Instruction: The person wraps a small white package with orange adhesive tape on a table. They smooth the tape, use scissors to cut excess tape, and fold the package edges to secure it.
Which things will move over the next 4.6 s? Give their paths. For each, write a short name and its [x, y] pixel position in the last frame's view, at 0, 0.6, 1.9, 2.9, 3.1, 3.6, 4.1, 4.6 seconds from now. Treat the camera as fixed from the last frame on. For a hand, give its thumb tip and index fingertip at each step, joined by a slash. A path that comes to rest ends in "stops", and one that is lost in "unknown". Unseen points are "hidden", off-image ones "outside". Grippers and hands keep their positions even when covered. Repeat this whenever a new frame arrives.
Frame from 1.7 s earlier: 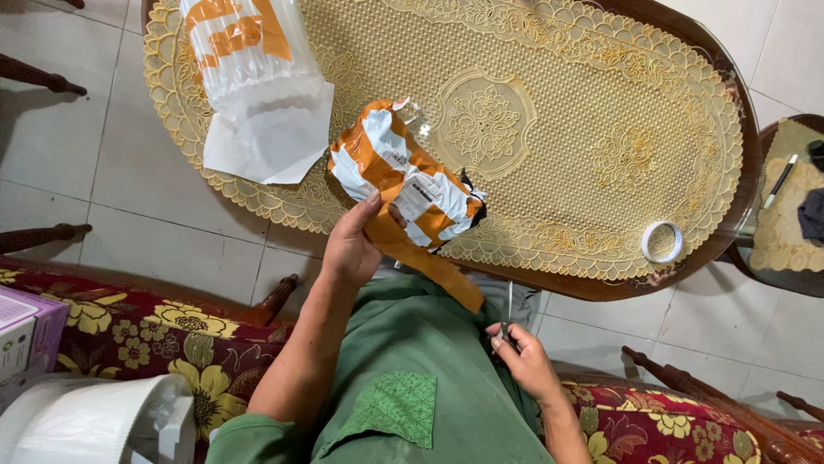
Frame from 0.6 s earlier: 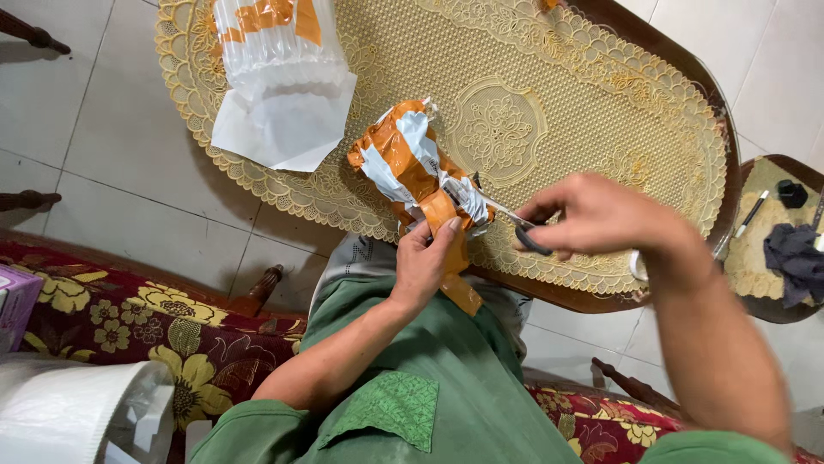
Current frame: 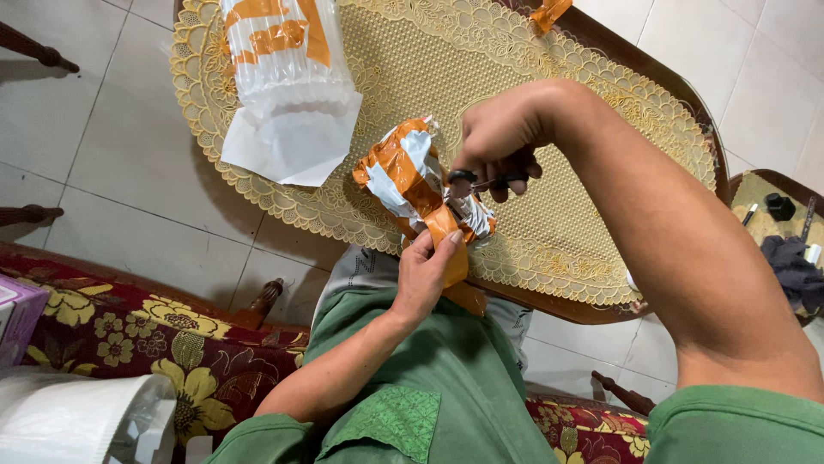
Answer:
white package wrapped in orange tape: [420, 184] [415, 183] [479, 197] [452, 179] [451, 176] [454, 173] stops
black-handled scissors: [474, 188] [452, 152] [431, 242] [521, 178] [515, 170] [506, 162] [511, 166] [523, 181]
long strip of orange tape: [453, 264] [436, 259] [398, 235] [373, 188] [372, 184] [373, 177] [372, 179] [365, 188]
left hand: [454, 238]/[460, 236] [438, 231]/[445, 236] [457, 217]/[440, 208] [441, 162]/[432, 169] [443, 160]/[433, 167] [449, 162]/[436, 169] [446, 162]/[439, 169] [431, 157]/[426, 164]
right hand: [462, 181]/[483, 195] [492, 140]/[497, 141] [419, 240]/[432, 228] [544, 192]/[521, 172] [535, 185]/[510, 170] [527, 175]/[502, 159] [527, 178]/[504, 166] [555, 200]/[527, 179]

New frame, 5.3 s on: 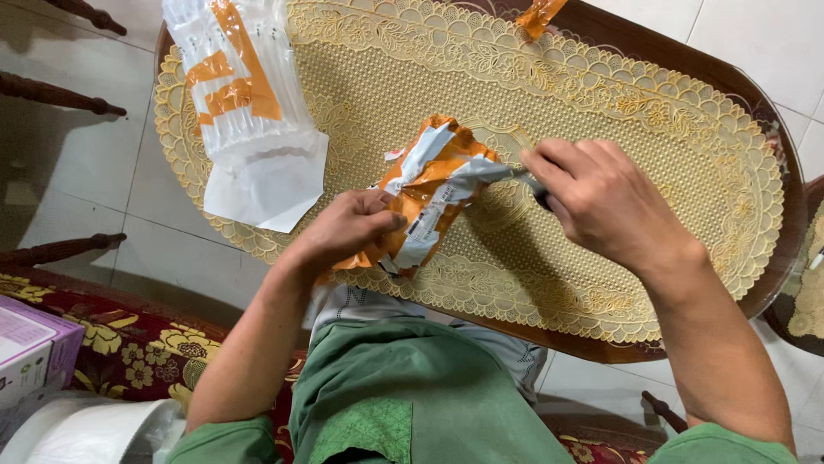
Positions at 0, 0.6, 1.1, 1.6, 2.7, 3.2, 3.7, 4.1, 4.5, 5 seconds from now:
white package wrapped in orange tape: [427, 193] [434, 216] [438, 235] [443, 231] [434, 235] [441, 232] [437, 228] [439, 233] stops
black-handled scissors: [525, 178] [465, 149] [501, 234] [501, 217] [495, 245] [506, 242] [499, 240] [513, 275] [513, 286] [510, 282]
long strip of orange tape: [358, 258] [352, 257] [345, 246] [356, 241] [376, 288] [355, 279] [406, 297] [347, 276] [350, 276] [352, 281]
left hand: [403, 220]/[391, 239] [408, 224]/[382, 230] [413, 225]/[427, 220] [424, 222]/[413, 223] [493, 272]/[477, 295] [462, 270]/[441, 287] [437, 266]/[420, 281] [441, 285]/[425, 297] [445, 294]/[430, 305] [451, 299]/[447, 305]
right hand: [539, 195]/[526, 162] [460, 186]/[465, 155] [515, 260]/[504, 220] [541, 221]/[512, 205] [528, 256]/[508, 231] [546, 249]/[523, 230] [538, 256]/[516, 229] [536, 311]/[518, 274] [550, 303]/[520, 295] [545, 291]/[514, 289]

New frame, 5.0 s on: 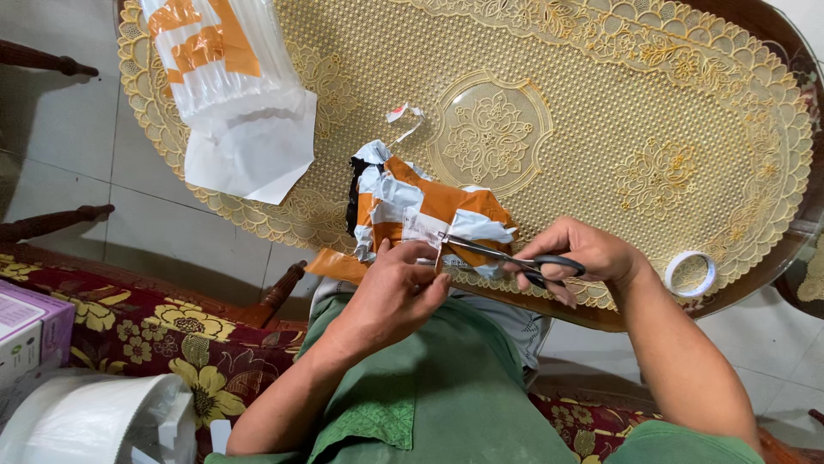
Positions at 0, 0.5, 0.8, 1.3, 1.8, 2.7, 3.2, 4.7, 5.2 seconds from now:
white package wrapped in orange tape: [430, 215] [432, 216] [431, 215] [429, 220] [440, 208] [429, 192] [423, 201] [447, 295] [461, 221]
black-handled scissors: [511, 260] [503, 257] [497, 266] [497, 270] [594, 213] [622, 224] stops
long strip of orange tape: [339, 267] [340, 267] [339, 267] [332, 269] [361, 240] [339, 211] [290, 204] [648, 225] outside
left hand: [446, 284]/[442, 290] [446, 288]/[436, 297] [447, 291]/[438, 296] [426, 283]/[428, 268] [409, 191]/[383, 203] [358, 185]/[332, 197] [291, 202]/[290, 211] [400, 255]/[386, 212] [405, 203]/[398, 175]
right hand: [548, 273]/[515, 267] [532, 265]/[500, 264] [523, 280]/[493, 271] [523, 285]/[493, 271] [575, 230]/[588, 225] [473, 230]/[453, 151] [449, 234]/[472, 142] outside outside

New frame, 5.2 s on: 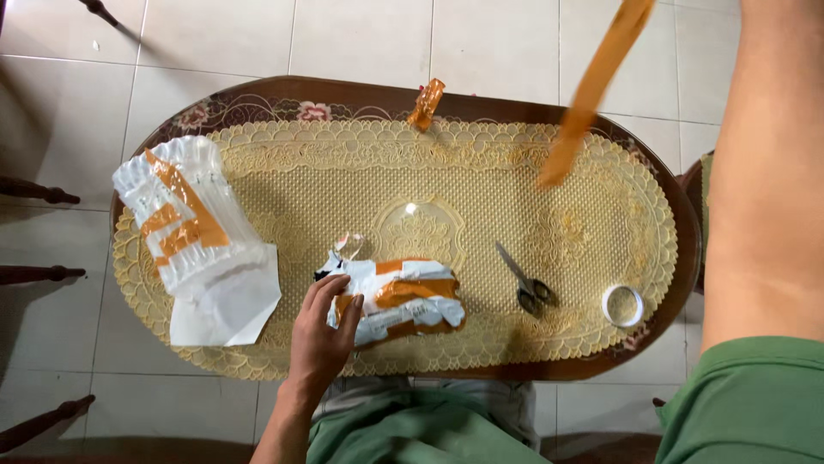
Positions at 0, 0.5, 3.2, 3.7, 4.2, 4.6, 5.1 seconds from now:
white package wrapped in orange tape: [393, 296] [414, 263] [412, 305] stops
long strip of orange tape: [592, 84] [603, 35] hidden hidden [728, 29] [696, 80] [693, 44]
left hand: [358, 301]/[346, 280] [442, 312]/[426, 264] [515, 163]/[470, 97] [529, 151]/[470, 81] [531, 189]/[466, 167] [532, 146]/[453, 153] [468, 124]/[450, 119]
right hand: [626, 4]/[625, 2] [512, 27]/[508, 26] unknown

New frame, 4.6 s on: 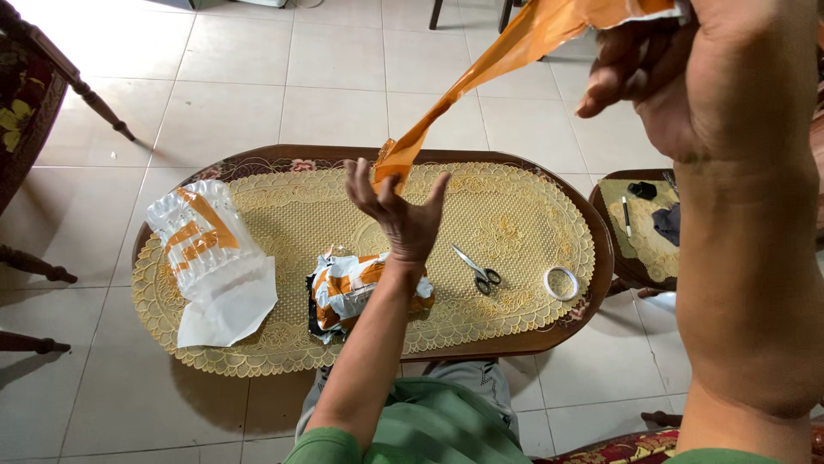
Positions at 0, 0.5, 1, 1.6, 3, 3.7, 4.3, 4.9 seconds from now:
long strip of orange tape: [474, 77] [490, 79] [519, 155] [504, 200] [446, 227] [384, 232] [391, 205] [373, 150]
left hand: [449, 172]/[389, 167] [403, 163]/[389, 159] [390, 239]/[390, 238] [406, 301]/[375, 270] [445, 217]/[446, 206] [368, 191]/[370, 191] [335, 172]/[345, 157] [345, 136]/[330, 117]
right hand: outside/[639, 20] outside/[639, 19] [661, 67]/[652, 77] [617, 104]/[625, 108] [481, 190]/[488, 170] [584, 169]/[561, 166] [459, 201]/[453, 199] [387, 168]/[382, 180]

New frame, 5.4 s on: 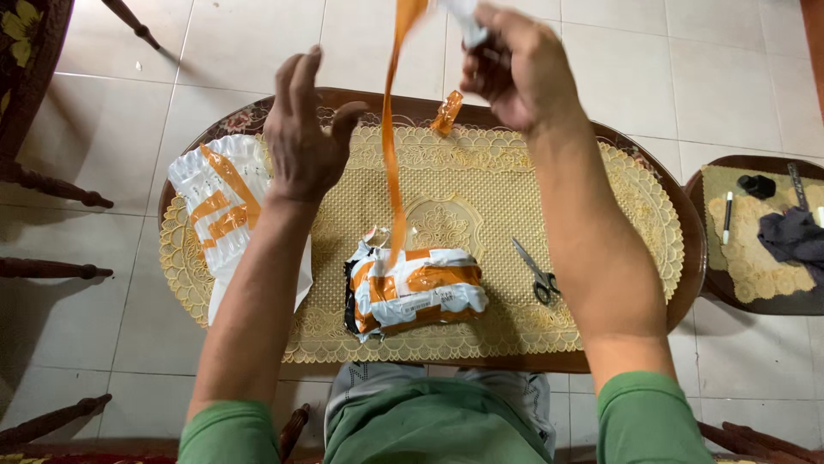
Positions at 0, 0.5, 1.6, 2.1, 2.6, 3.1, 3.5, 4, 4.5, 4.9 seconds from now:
white package wrapped in orange tape: [415, 289] [415, 289] [415, 289] [415, 289] [425, 282] [421, 287] [432, 290] [425, 289] stops
long strip of orange tape: [390, 116] hidden [414, 124] [406, 102] [406, 102] hidden hidden hidden hidden hidden
left hand: [366, 109]/[316, 55] [348, 175]/[334, 158] [404, 147]/[399, 128] [386, 147]/[370, 113] [389, 283]/[385, 268] [396, 320]/[389, 295] [427, 285]/[412, 257] [440, 288]/[421, 243] [427, 282]/[420, 246] [427, 284]/[418, 244]

